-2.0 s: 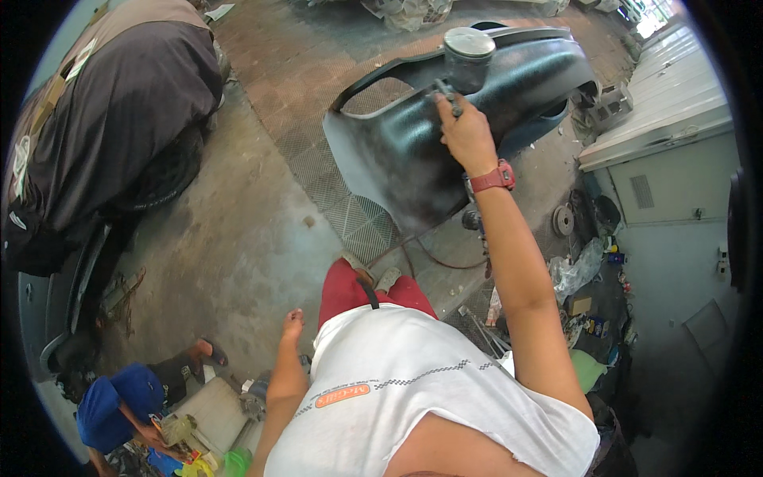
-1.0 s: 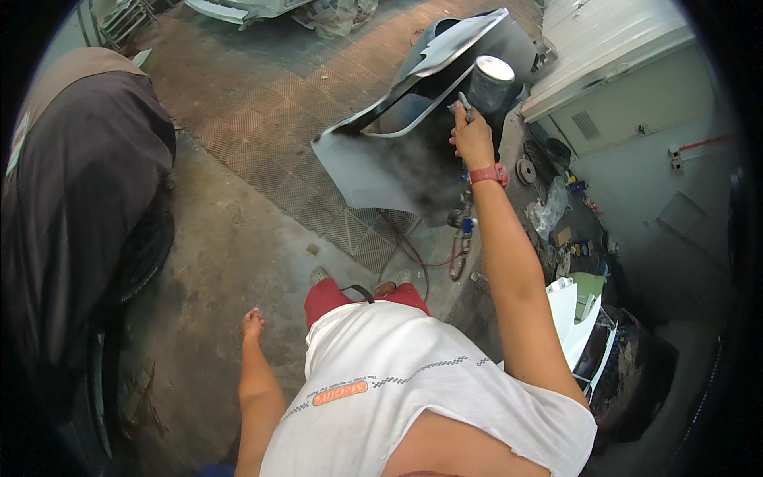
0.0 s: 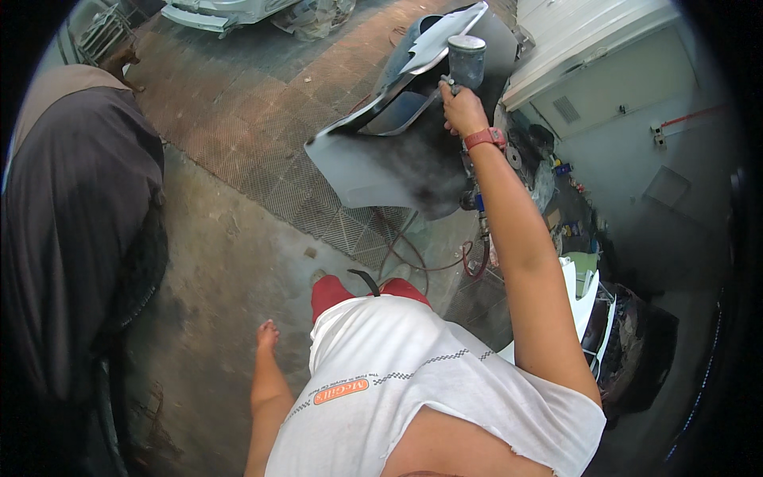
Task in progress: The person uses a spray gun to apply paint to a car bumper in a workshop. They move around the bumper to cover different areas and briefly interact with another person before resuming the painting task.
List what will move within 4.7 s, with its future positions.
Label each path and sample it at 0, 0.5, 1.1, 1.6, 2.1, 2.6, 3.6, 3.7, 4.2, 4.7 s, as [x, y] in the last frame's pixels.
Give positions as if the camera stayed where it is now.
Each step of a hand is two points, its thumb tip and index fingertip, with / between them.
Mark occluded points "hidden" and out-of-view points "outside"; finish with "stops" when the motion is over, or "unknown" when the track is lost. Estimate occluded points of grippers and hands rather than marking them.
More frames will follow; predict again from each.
spray gun with metal paint cup: [461, 78] [454, 162] [496, 192] [487, 213] [449, 221] [479, 252] [457, 235] [458, 233] [413, 229] [288, 253]
left hand: [271, 320]/[272, 321] [285, 307]/[284, 308] [274, 302]/[271, 304] [283, 318]/[277, 318] [292, 324]/[284, 322] [303, 344]/[293, 344] [316, 361]/[306, 360] [313, 358]/[304, 358] [304, 378]/[306, 377] [288, 410]/[291, 407]
right hand: [441, 84]/[443, 103] [441, 181]/[439, 183] [483, 199]/[471, 204] [475, 222]/[466, 222] [435, 240]/[437, 226] [462, 262]/[465, 253] [444, 252]/[446, 252] [444, 246]/[448, 245] [382, 260]/[390, 240] [300, 283]/[286, 262]

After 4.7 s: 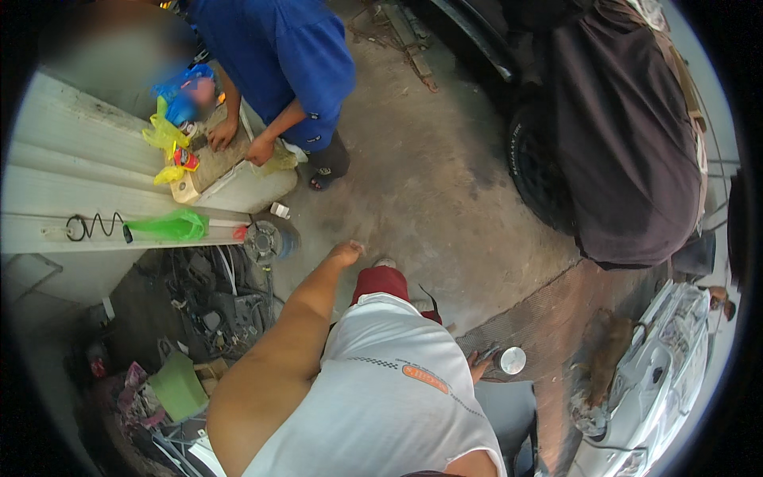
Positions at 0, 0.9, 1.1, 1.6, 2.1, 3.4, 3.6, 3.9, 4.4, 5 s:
spray gun with metal paint cup: [503, 359] [512, 329] [495, 304] [451, 250] [447, 284] [404, 428] [394, 443] [402, 453] outside [421, 476]
left hand: [363, 248]/[358, 247] [333, 252]/[333, 258] [309, 217]/[314, 219] [268, 248]/[270, 250] [281, 243]/[281, 241] [375, 204]/[372, 200] [386, 203]/[383, 199] [393, 253]/[393, 244] [399, 296]/[399, 282] [391, 310]/[391, 296]
right hand: [476, 352]/[496, 351] [480, 320]/[501, 318] [456, 296]/[477, 289] [416, 259]/[442, 244] [411, 290]/[434, 286] [406, 407]/[410, 419] [403, 428]/[403, 436] [406, 441]/[408, 444] outside/[419, 473] [418, 466]/[417, 465]

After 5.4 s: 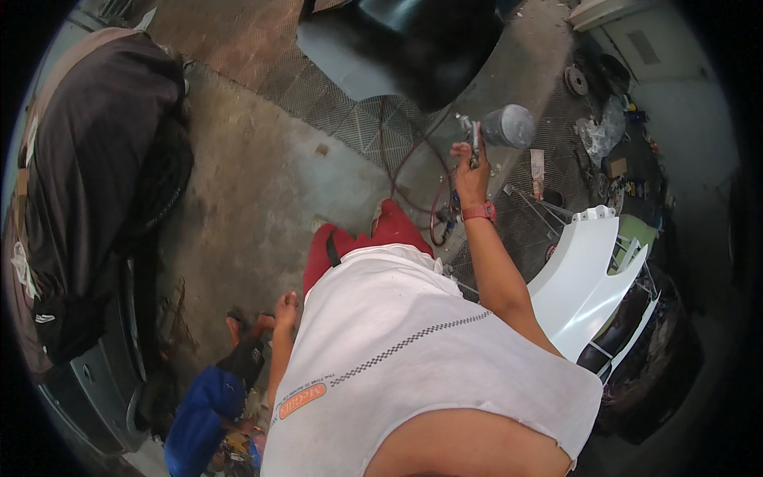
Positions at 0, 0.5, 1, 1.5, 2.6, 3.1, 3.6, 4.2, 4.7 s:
spray gun with metal paint cup: [490, 130] [435, 132] [370, 97] [345, 84] [347, 75] [388, 112] [339, 63] [374, 93] [386, 91]
left hand: [294, 292]/[289, 290] [276, 286]/[273, 285] [193, 247]/[195, 245] [194, 261]/[195, 261] [196, 258]/[197, 257] [194, 230]/[195, 227] [197, 251]/[198, 250] [196, 230]/[197, 227] [200, 241]/[202, 239]
right hand: [462, 143]/[474, 126] [408, 143]/[420, 132] [343, 100]/[361, 99] [319, 88]/[335, 87] [322, 77]/[331, 80] [363, 108]/[370, 113] [311, 69]/[319, 74] [345, 91]/[351, 98] [352, 90]/[366, 94]

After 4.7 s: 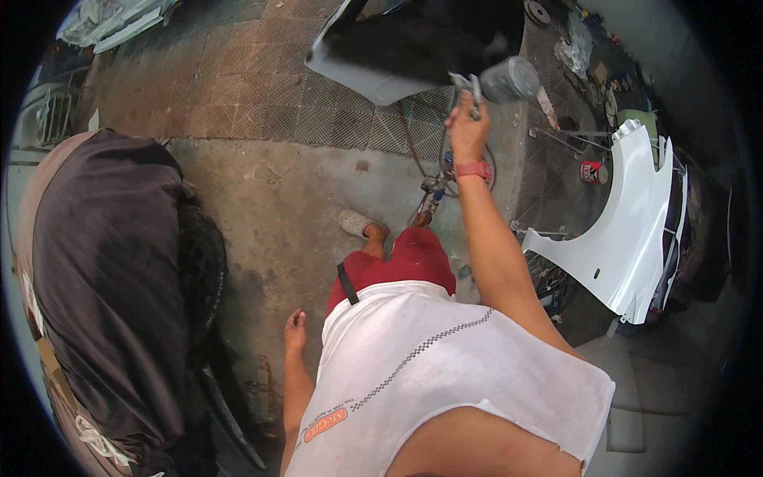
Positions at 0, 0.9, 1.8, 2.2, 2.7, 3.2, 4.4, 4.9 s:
spray gun with metal paint cup: [491, 86] [471, 96] [463, 130] [453, 119] [455, 116] [415, 122] [412, 111] [354, 87]
left hand: [302, 313]/[298, 310] [311, 321]/[307, 318] [349, 317]/[342, 315] [346, 305]/[337, 303] [343, 299]/[335, 298] [359, 296]/[352, 293] [326, 319]/[323, 316] [323, 319]/[319, 315]
right hand: [462, 92]/[461, 93] [441, 109]/[455, 92] [441, 142]/[452, 133] [443, 139]/[448, 126] [443, 137]/[447, 121] [400, 140]/[409, 130] [385, 121]/[396, 119] [336, 104]/[342, 104]

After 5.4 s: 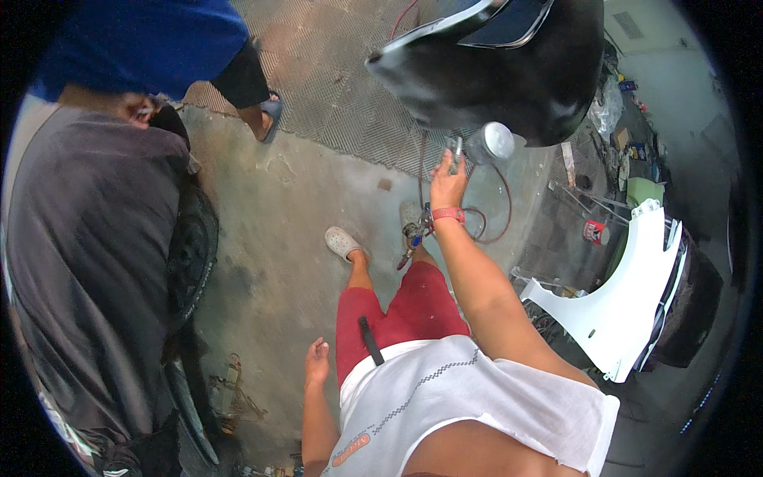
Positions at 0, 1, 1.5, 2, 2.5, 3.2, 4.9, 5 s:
spray gun with metal paint cup: [476, 148] [425, 59] [604, 81] [614, 181] [678, 89] [674, 72] [419, 208] [414, 198]
left hand: [325, 344]/[320, 339] [306, 356]/[301, 352] [313, 310]/[306, 306] [334, 301]/[325, 298] [345, 300]/[335, 296] [352, 315]/[342, 311] [308, 319]/[308, 315] [304, 320]/[305, 317]
right hand: [444, 150]/[450, 150] [405, 91]/[417, 83] [576, 108]/[579, 84] [590, 179]/[588, 170] [661, 73]/[650, 73] [655, 53]/[646, 59] [406, 238]/[407, 206] [402, 235]/[403, 203]

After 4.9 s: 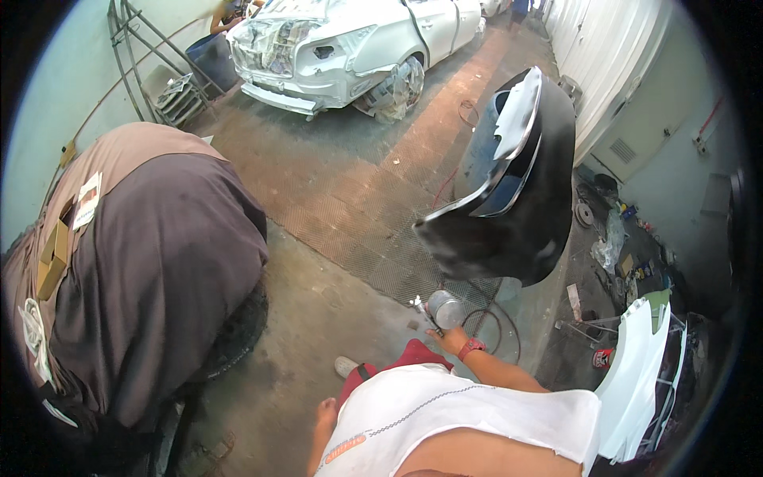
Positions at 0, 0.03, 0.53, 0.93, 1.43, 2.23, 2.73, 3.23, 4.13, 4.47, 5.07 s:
spray gun with metal paint cup: [436, 312] [434, 306] [396, 318] [369, 288] [332, 246] [338, 238] [335, 233] [335, 233] hidden hidden hidden
left hand: [334, 397]/[333, 398] [329, 398]/[329, 399] [280, 401]/[285, 404] [281, 363]/[281, 365] [305, 314]/[298, 319] [302, 298]/[298, 300] [300, 295]/[295, 295] [277, 243]/[276, 244] [299, 130]/[296, 136] [344, 110]/[341, 115] [408, 85]/[403, 89]
right hand: [426, 335]/[429, 314] [423, 333]/[426, 312] [389, 338]/[394, 322] [368, 310]/[364, 290] [339, 264]/[334, 256] [344, 244]/[343, 238] [340, 249]/[351, 234] [339, 257]/[349, 269] [374, 161]/[384, 176] [392, 170]/[395, 186] [460, 111]/[465, 124]

